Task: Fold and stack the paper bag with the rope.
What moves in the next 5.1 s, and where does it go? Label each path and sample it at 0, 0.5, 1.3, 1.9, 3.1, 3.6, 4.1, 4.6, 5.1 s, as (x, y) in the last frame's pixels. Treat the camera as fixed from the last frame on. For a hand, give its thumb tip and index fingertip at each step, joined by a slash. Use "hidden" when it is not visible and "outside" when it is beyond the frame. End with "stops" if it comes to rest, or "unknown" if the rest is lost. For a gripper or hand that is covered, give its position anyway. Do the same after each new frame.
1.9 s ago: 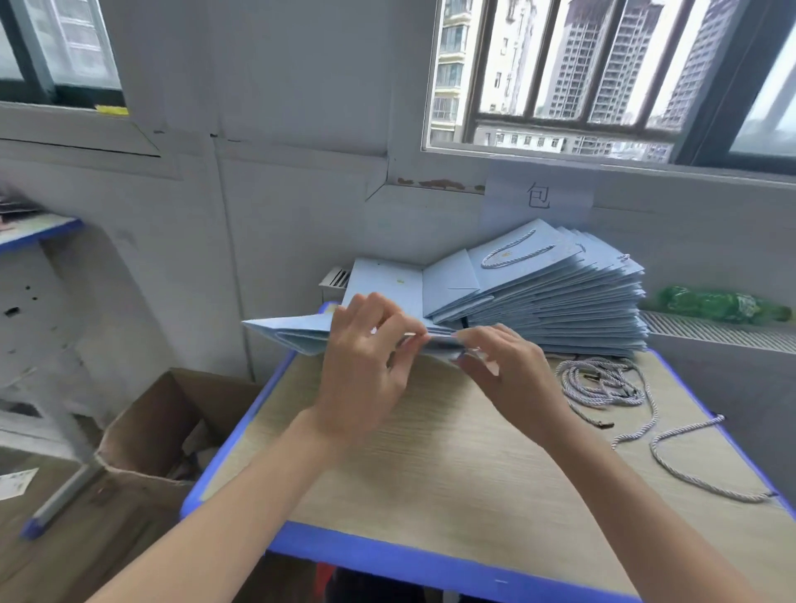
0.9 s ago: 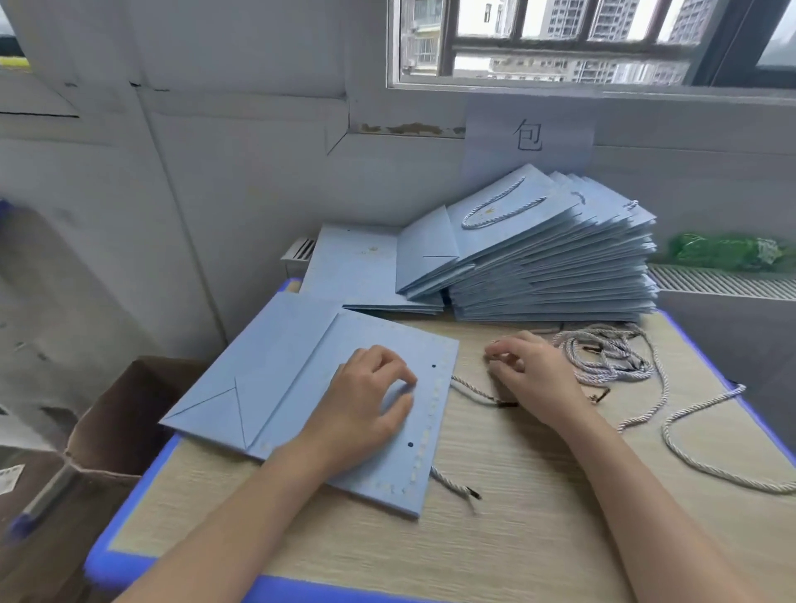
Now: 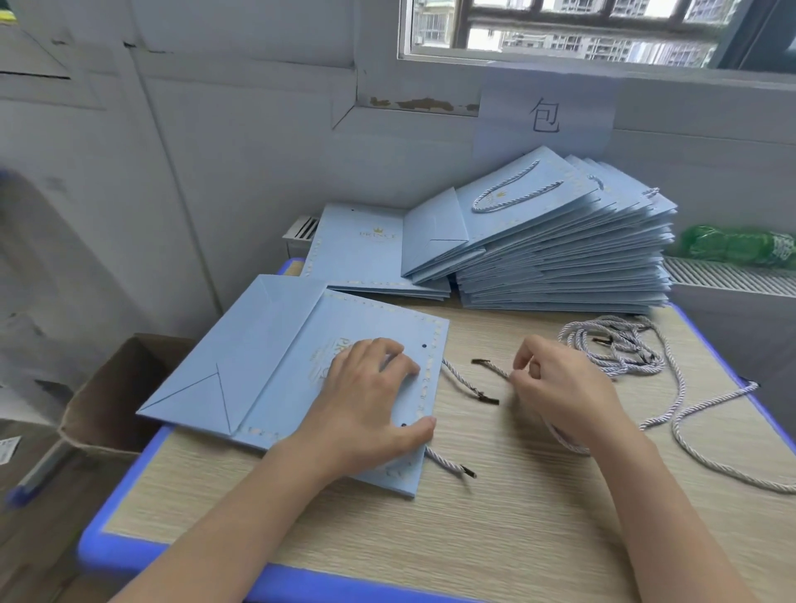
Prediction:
light blue paper bag: (298, 379) (303, 381) (303, 382) (299, 375) (293, 367) (290, 375) (319, 395) (319, 397) (317, 385)
silver twisted rope handle: (547, 423) (463, 373) (446, 430) (408, 388) (433, 377) (432, 382) (441, 373) (430, 371) (422, 372)
left hand: (434, 420)/(424, 361) (449, 461)/(422, 361) (427, 446)/(417, 372) (401, 406)/(383, 420) (420, 371)/(395, 327) (426, 383)/(400, 337) (462, 434)/(442, 370) (457, 430)/(440, 372) (437, 386)/(415, 400)
right hand: (514, 363)/(513, 363) (449, 376)/(449, 377) (400, 422)/(385, 420) (417, 396)/(418, 409) (477, 391)/(472, 383) (485, 404)/(491, 404) (448, 376)/(447, 371) (435, 379)/(438, 379) (476, 366)/(465, 376)

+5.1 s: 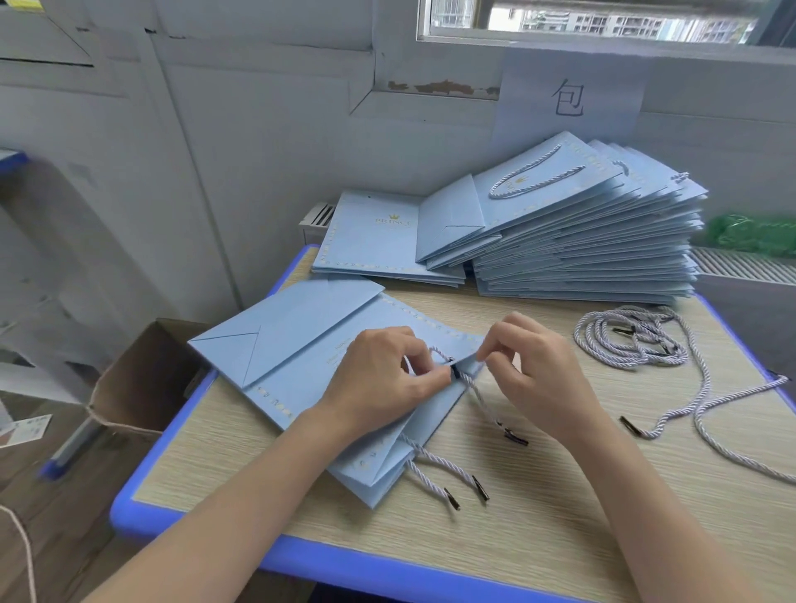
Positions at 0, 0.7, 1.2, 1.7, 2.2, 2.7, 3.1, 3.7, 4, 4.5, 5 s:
light blue paper bag: (333, 367) (323, 356) (319, 353) (447, 263) (480, 265) (462, 308) (496, 333) (491, 359) (496, 370) (500, 377) (467, 343)
silver twisted rope handle: (429, 484) (429, 484) (429, 484) (659, 179) (668, 64) (593, 192) (571, 226) (503, 293) (489, 377) (484, 391) (481, 359)
silver twisted rope handle: (438, 357) (421, 359) (439, 352) (501, 81) (475, 113) (351, 202) (347, 233) (352, 286) (338, 350) (361, 366) (361, 366)
left hand: (452, 370)/(430, 384) (441, 367)/(420, 353) (438, 351)/(432, 357) (502, 42)/(481, 64) (483, 72)/(477, 78) (327, 180)/(327, 186) (323, 198)/(321, 206) (354, 238)/(355, 240) (360, 298)/(355, 303) (405, 322)/(387, 340) (420, 206)/(416, 201)
right hand: (493, 351)/(481, 362) (512, 345)/(529, 357) (440, 352)/(463, 370) (521, 109)/(541, 130) (539, 99)/(561, 98) (605, 167)/(596, 189) (593, 196)/(601, 232) (546, 243)/(554, 264) (513, 331)/(531, 346) (469, 317)/(477, 316) (462, 260)/(456, 249)

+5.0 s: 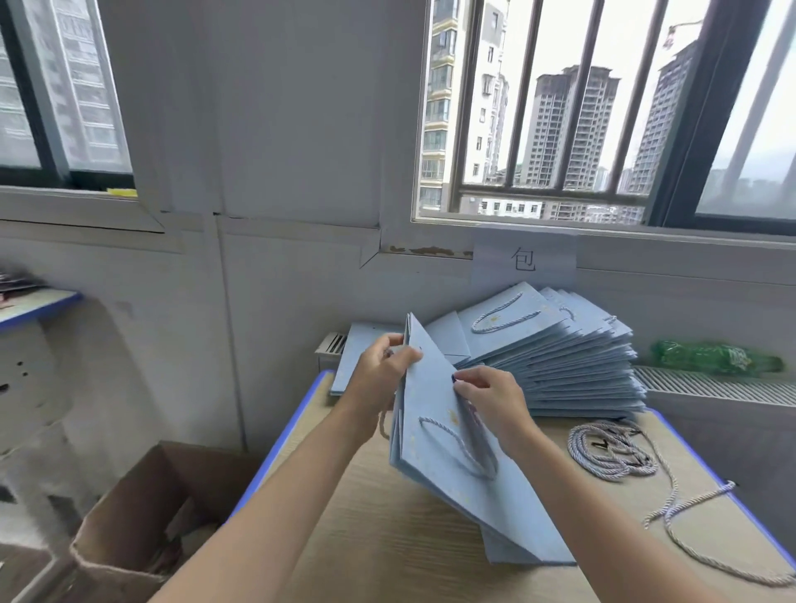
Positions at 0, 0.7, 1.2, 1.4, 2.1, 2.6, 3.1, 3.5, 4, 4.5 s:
light blue paper bag: (466, 454) (465, 419) (456, 385) (445, 377) (451, 373) (438, 373) (459, 377) (452, 400) (447, 419) (432, 433)
silver twisted rope handle: (479, 466) (471, 438) (469, 405) (479, 417) (472, 417) (468, 418) (528, 401) (535, 349) (518, 388) (479, 310)
silver twisted rope handle: (383, 426) (390, 362) (396, 301) (393, 289) (391, 280) (388, 278) (376, 385) (397, 296) (370, 370) (381, 389)
left hand: (427, 350)/(423, 345) (426, 303)/(429, 292) (436, 311)/(459, 276) (407, 307)/(416, 270) (448, 300)/(443, 302) (448, 295)/(445, 292) (412, 285)/(432, 267) (393, 287)/(392, 271) (371, 357)/(369, 374) (382, 350)/(383, 353)
right hand: (457, 384)/(451, 375) (442, 299)/(443, 301) (427, 299)/(444, 295) (459, 302)/(457, 293) (458, 298)/(449, 298) (451, 298)/(448, 311) (506, 282)/(502, 295) (534, 347)/(529, 334) (516, 395)/(526, 409) (507, 368)/(528, 379)

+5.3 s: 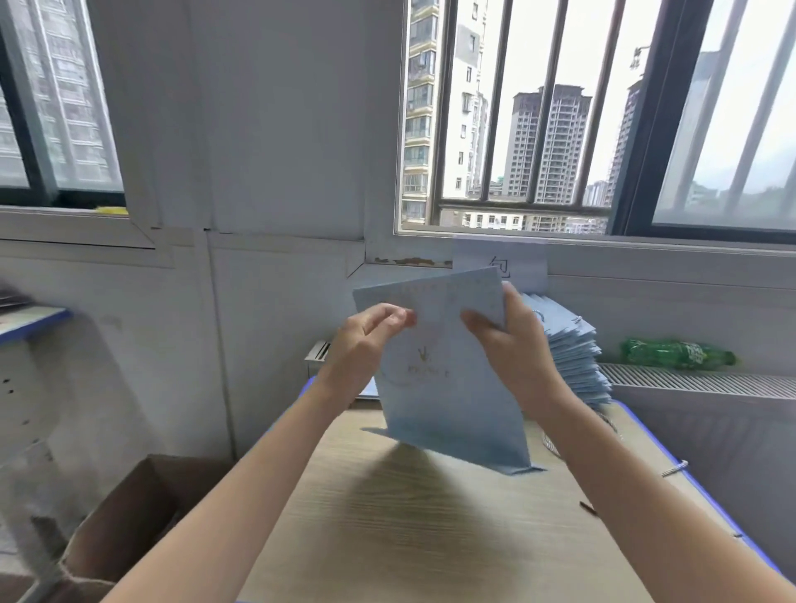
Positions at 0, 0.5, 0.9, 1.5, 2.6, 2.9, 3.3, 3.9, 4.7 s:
light blue paper bag: (445, 373) (447, 513) (444, 524) (448, 536) (451, 334) (459, 335) (469, 326) (457, 332) (457, 332)
light blue paper bag: (369, 388) (369, 388) (369, 388) (369, 388) (369, 388) (369, 388) (369, 316) (327, 313) (409, 463)
silver twisted rope handle: (408, 436) (434, 469) (434, 469) (434, 469) hidden hidden hidden hidden hidden
left hand: (407, 311)/(423, 318) (405, 413)/(407, 409) (429, 429)/(425, 401) (422, 437)/(402, 402) (402, 355)/(394, 348) (392, 366)/(391, 366) (356, 370)/(326, 366) (283, 351)/(270, 367) (416, 420)/(401, 400)
right hand: (464, 312)/(468, 297) (495, 411)/(491, 405) (437, 429)/(436, 404) (454, 439)/(469, 412) (479, 311)/(493, 288) (407, 365)/(399, 352) (400, 377)/(406, 363) (408, 381)/(410, 378) (501, 437)/(509, 444)

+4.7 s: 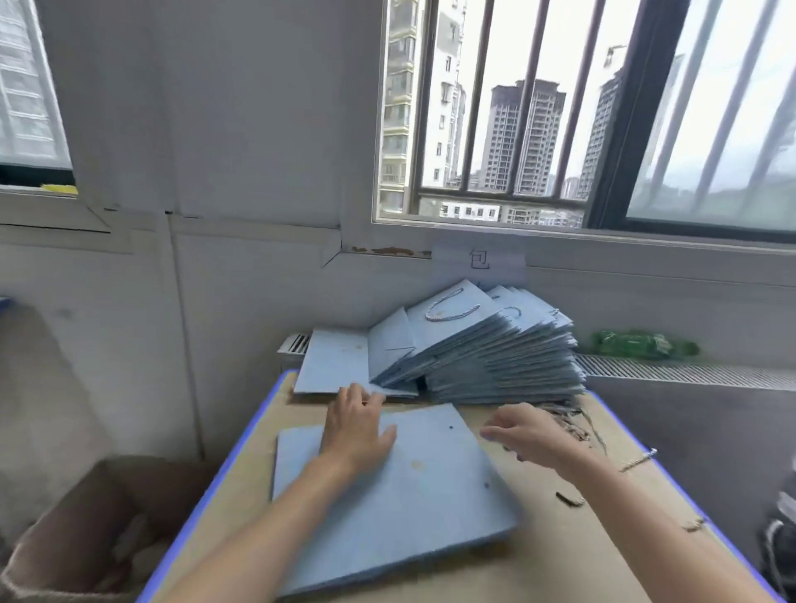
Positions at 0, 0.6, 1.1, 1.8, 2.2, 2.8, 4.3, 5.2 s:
light blue paper bag: (398, 491) (347, 474) (326, 466) (327, 469) (333, 473) (335, 474) (317, 462) (301, 451)
silver twisted rope handle: hidden (484, 437) (461, 394) (453, 460) (418, 491) (429, 490) (398, 463) (399, 468)
left hand: (396, 417)/(380, 396) (448, 497)/(444, 452) (442, 470)/(408, 452) (444, 500)/(413, 458) (434, 536)/(415, 459) (431, 506)/(407, 463) (387, 471)/(382, 488) (399, 452)/(384, 422)
right hand: (483, 433)/(491, 440) (483, 464)/(480, 460) (478, 390)/(472, 381) (451, 454)/(451, 454) (405, 499)/(400, 505) (409, 494)/(391, 505) (387, 482)/(388, 491) (447, 456)/(434, 449)

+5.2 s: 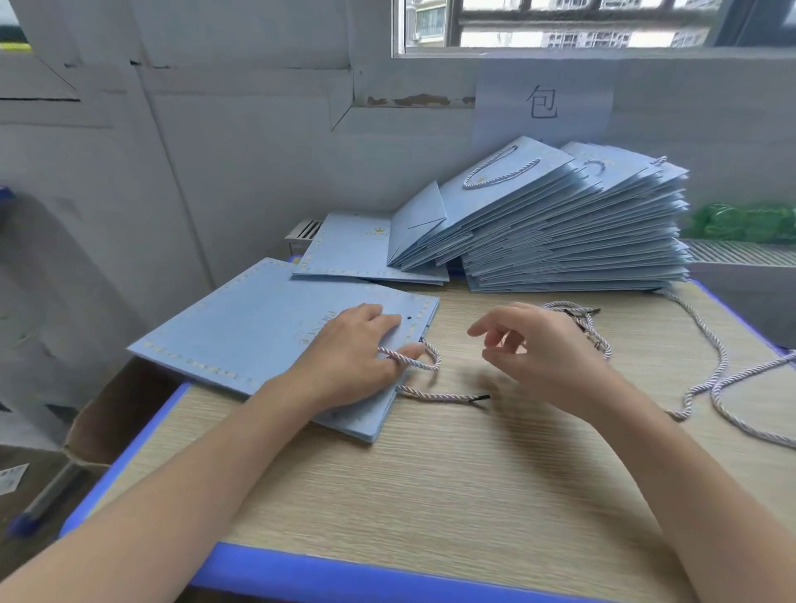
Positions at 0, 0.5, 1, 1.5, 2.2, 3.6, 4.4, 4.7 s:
light blue paper bag: (289, 338) (298, 383) (313, 393) (307, 393) (310, 391) (307, 390) (308, 387) (304, 381)
silver twisted rope handle: (420, 363) (407, 371) (432, 353) (431, 354) (427, 352) (424, 355) (423, 359) (405, 428)
left hand: (420, 344)/(403, 310) (407, 343)/(417, 349) (476, 423)/(436, 366) (462, 412)/(430, 370) (467, 407)/(428, 364) (455, 401)/(425, 374) (463, 386)/(418, 378) (431, 349)/(398, 378)
right hand: (483, 349)/(467, 340) (444, 425)/(440, 417) (457, 352)/(448, 347) (426, 364)/(429, 349) (433, 365)/(442, 362) (434, 357)/(432, 351) (441, 358)/(429, 353) (459, 325)/(441, 335)

